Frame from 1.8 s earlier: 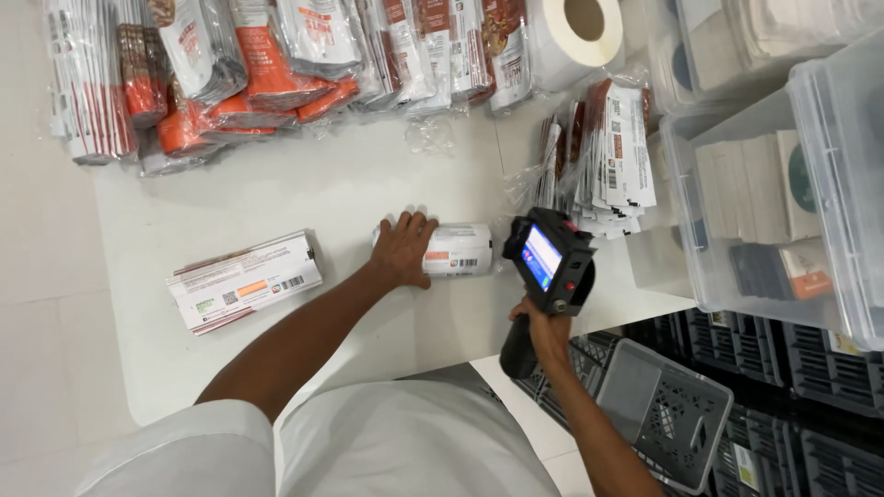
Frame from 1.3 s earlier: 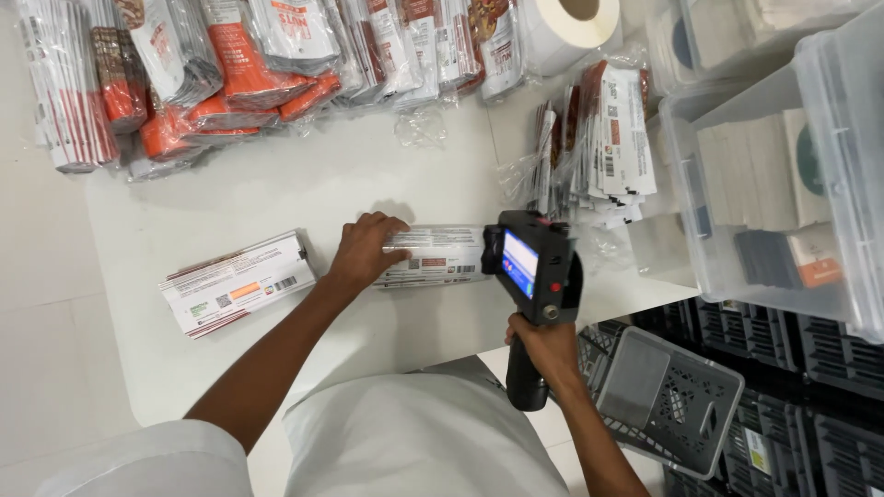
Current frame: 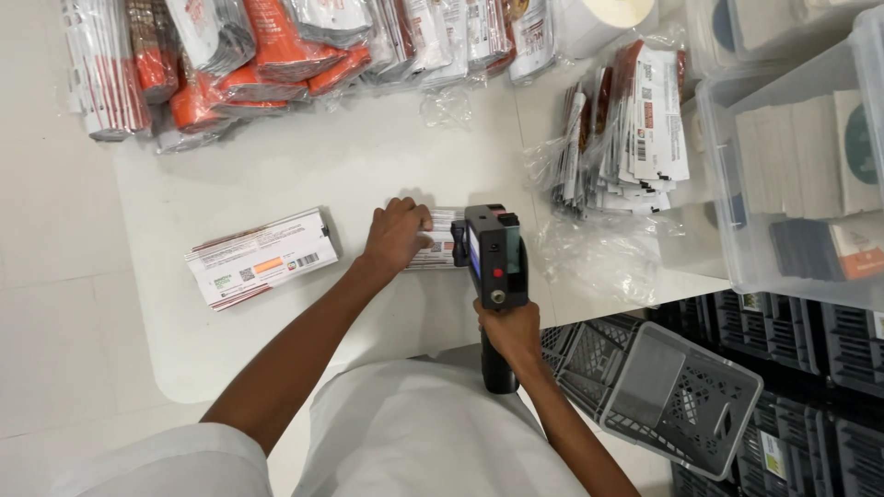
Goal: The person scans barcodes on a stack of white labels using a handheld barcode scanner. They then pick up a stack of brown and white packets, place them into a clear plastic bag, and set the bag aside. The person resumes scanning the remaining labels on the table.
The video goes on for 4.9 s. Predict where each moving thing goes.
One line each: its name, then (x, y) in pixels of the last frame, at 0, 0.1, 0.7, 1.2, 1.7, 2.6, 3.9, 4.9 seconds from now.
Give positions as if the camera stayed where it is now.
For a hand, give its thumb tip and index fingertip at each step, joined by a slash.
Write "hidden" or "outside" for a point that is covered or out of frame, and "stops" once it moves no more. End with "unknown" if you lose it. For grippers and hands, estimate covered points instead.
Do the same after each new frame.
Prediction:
black handheld scanner: (496, 271) (486, 270) (491, 263) (513, 264) (530, 265) (506, 263) (525, 264) (535, 263)
white printed label: hidden hidden (442, 239) (431, 173) (419, 164) hidden hidden hidden
white printed label: hidden hidden hidden (445, 240) (439, 198) hidden hidden hidden
left hand: (428, 243)/(425, 229) (430, 243)/(426, 230) (425, 233)/(424, 218) (418, 213)/(413, 193) (402, 212)/(400, 199) (420, 243)/(420, 233) (402, 211)/(402, 196) (411, 228)/(409, 222)
right hand: (480, 303)/(481, 311) (472, 303)/(474, 311) (470, 294)/(473, 309) (489, 293)/(488, 312) (504, 295)/(502, 316) (486, 293)/(491, 311) (498, 292)/(499, 313) (508, 291)/(508, 304)

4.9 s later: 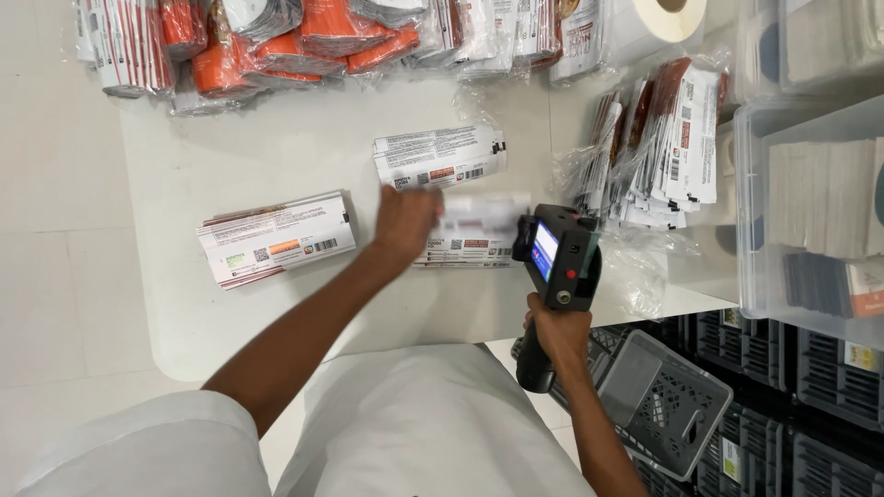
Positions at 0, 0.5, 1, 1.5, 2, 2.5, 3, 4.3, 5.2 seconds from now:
black handheld scanner: (559, 271) (561, 272) (558, 273) (542, 273) (558, 274) (536, 274) (518, 273) (556, 274) (528, 275)
white printed label: (471, 214) (438, 163) hidden hidden hidden hidden hidden hidden hidden
white printed label: hidden (472, 226) (439, 156) hidden hidden hidden hidden hidden hidden
white printed label: hidden hidden (470, 232) (441, 170) hidden hidden hidden hidden hidden
left hand: (432, 221)/(431, 215) (434, 229)/(435, 216) (438, 231)/(439, 218) (433, 244)/(436, 232) (438, 245)/(440, 238) (431, 242)/(434, 230) (432, 243)/(435, 231) (429, 221)/(432, 216) (434, 244)/(437, 234)
right hand: (530, 296)/(528, 308) (527, 299)/(530, 312) (529, 298)/(528, 312) (514, 301)/(515, 313) (527, 304)/(530, 313) (512, 306)/(518, 315) (500, 305)/(504, 313) (523, 303)/(523, 314) (507, 304)/(510, 313)

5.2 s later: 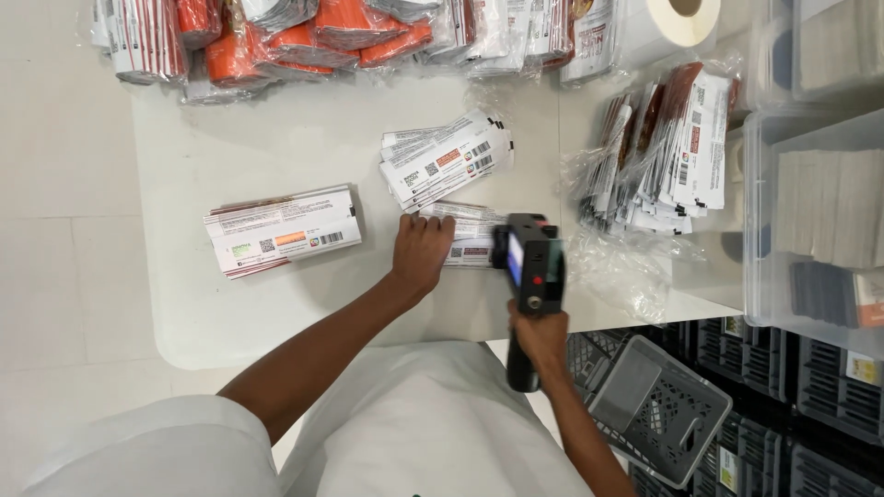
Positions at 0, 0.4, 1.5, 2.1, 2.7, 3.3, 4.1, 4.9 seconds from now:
black handheld scanner: (533, 276) (514, 280) (511, 281) (523, 281) (536, 281) (537, 280) (550, 280) (572, 278)
white printed label: hidden hidden hidden hidden hidden hidden (468, 201) (444, 168)
white printed label: hidden hidden hidden hidden hidden hidden (468, 243) (474, 219)
left hand: (439, 242)/(443, 232) (439, 240)/(445, 218) (434, 246)/(438, 232) (436, 245)/(441, 235) (433, 257)/(439, 248) (436, 250)/(439, 235) (433, 208)/(434, 193) (437, 225)/(437, 213)
right hand: (510, 304)/(513, 313) (494, 311)/(497, 320) (489, 311)/(491, 321) (501, 311)/(506, 318) (515, 312)/(520, 319) (517, 310)/(524, 317) (522, 307)/(522, 318) (538, 306)/(537, 316)

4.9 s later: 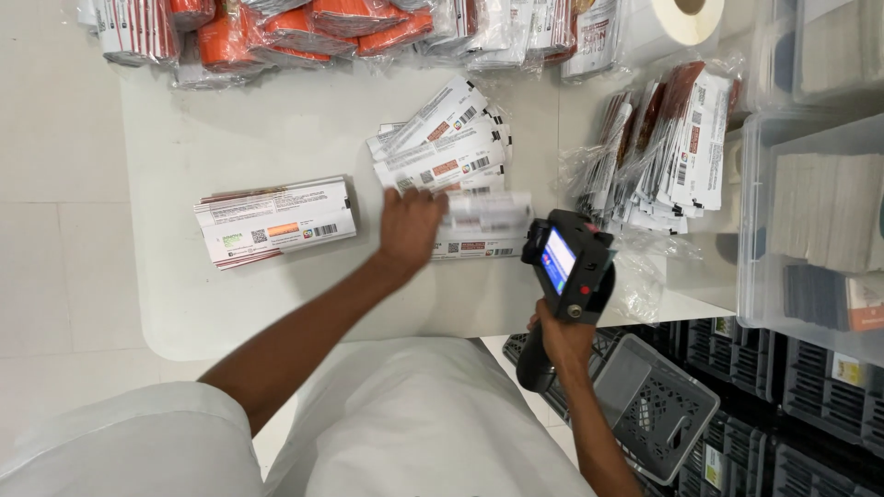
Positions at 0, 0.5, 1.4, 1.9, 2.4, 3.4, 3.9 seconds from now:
black handheld scanner: (569, 276) (550, 270) (514, 272) (551, 273) (567, 271) (575, 280) (513, 267)
white printed label: (472, 214) (438, 164) hidden hidden hidden hidden hidden
white printed label: hidden hidden (466, 229) (470, 177) (441, 159) (441, 159) hidden
white printed label: hidden hidden hidden (470, 231) (470, 231) (474, 230) (443, 167)
left hand: (435, 220)/(435, 208) (434, 237)/(440, 232) (444, 238)/(443, 216) (427, 193)/(428, 181) (437, 232)/(444, 213) (445, 239)/(451, 231) (444, 230)/(448, 209)
right hand: (534, 304)/(533, 313) (521, 300)/(525, 307) (493, 302)/(494, 314) (517, 301)/(518, 312) (534, 298)/(531, 310) (541, 306)/(536, 314) (489, 298)/(490, 311)

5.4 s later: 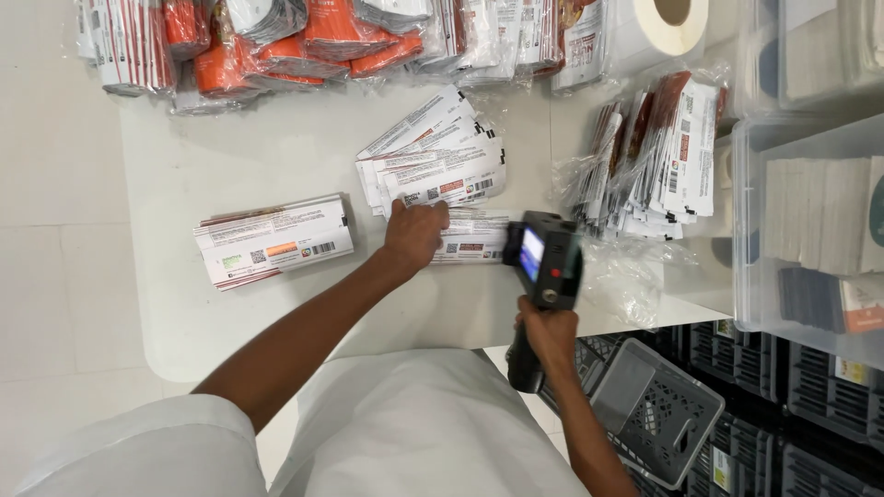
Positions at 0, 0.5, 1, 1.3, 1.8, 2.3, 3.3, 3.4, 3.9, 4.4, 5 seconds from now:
black handheld scanner: (546, 273) (497, 263) (524, 267) (533, 266) (514, 266) (508, 270) (559, 273) (552, 269) (557, 270) (561, 272) (571, 282)
white printed label: hidden hidden hidden hidden hidden hidden (471, 226) (460, 186) hidden hidden hidden
white printed label: hidden hidden hidden hidden hidden hidden hidden (463, 237) (468, 197) (438, 175) (438, 175)
left hand: (434, 239)/(438, 229) (432, 237)/(434, 216) (434, 226)/(438, 194) (434, 240)/(436, 229) (434, 240)/(437, 226) (433, 246)/(438, 225) (432, 228)/(436, 217) (420, 205)/(423, 186) (427, 208)/(432, 194) (436, 245)/(441, 233) (433, 249)/(435, 239)
right hand: (519, 303)/(515, 318) (476, 294)/(481, 312) (500, 297)/(498, 317) (508, 298)/(514, 311) (494, 294)/(498, 311) (487, 301)/(490, 319) (527, 299)/(524, 318) (522, 297)/(520, 318) (526, 298)/(523, 314) (530, 300)/(527, 317) (538, 309)/(534, 321)

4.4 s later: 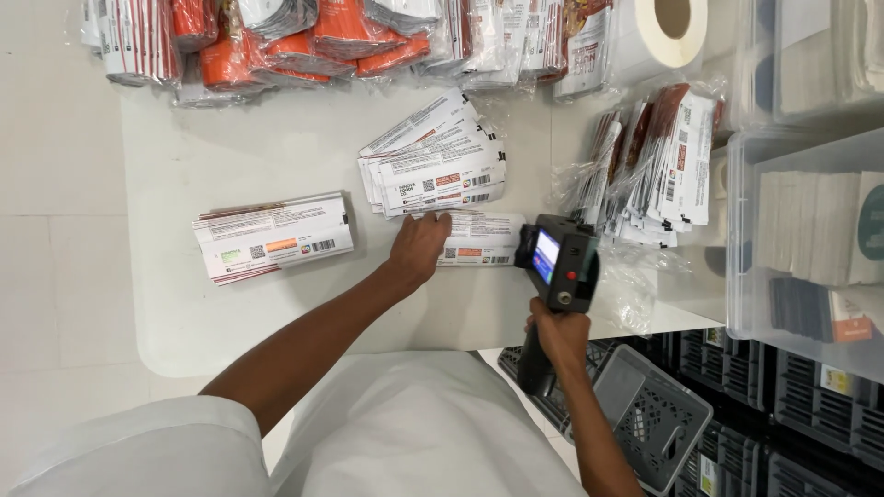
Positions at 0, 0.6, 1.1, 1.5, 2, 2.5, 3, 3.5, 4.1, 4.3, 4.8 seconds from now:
black handheld scanner: (559, 276) (569, 286) (512, 275) (561, 277) (549, 274) (530, 273) (511, 267) (504, 273) (513, 271) (559, 271) (550, 273)
white printed label: hidden hidden (461, 239) (467, 214) (439, 180) hidden hidden hidden hidden hidden hidden
white printed label: hidden hidden hidden (464, 247) (467, 238) (455, 189) hidden hidden hidden hidden hidden
white printed label: hidden hidden hidden hidden hidden hidden hidden hidden (461, 241) (472, 225) (450, 177)
left hand: (435, 247)/(440, 234) (432, 250)/(435, 240) (442, 234)/(444, 209) (426, 221)/(430, 213) (434, 236)/(441, 224) (433, 238)/(438, 224) (432, 237)/(440, 216) (432, 243)/(439, 219) (432, 243)/(435, 222) (433, 228)/(438, 214) (435, 240)/(439, 231)
right hand: (528, 303)/(525, 319) (536, 312)/(532, 324) (488, 305)/(489, 322) (527, 303)/(522, 320) (518, 301)/(516, 318) (505, 299)/(507, 318) (491, 295)/(494, 313) (482, 306)/(484, 322) (490, 299)/(492, 318) (529, 300)/(524, 315) (521, 299)/(518, 320)

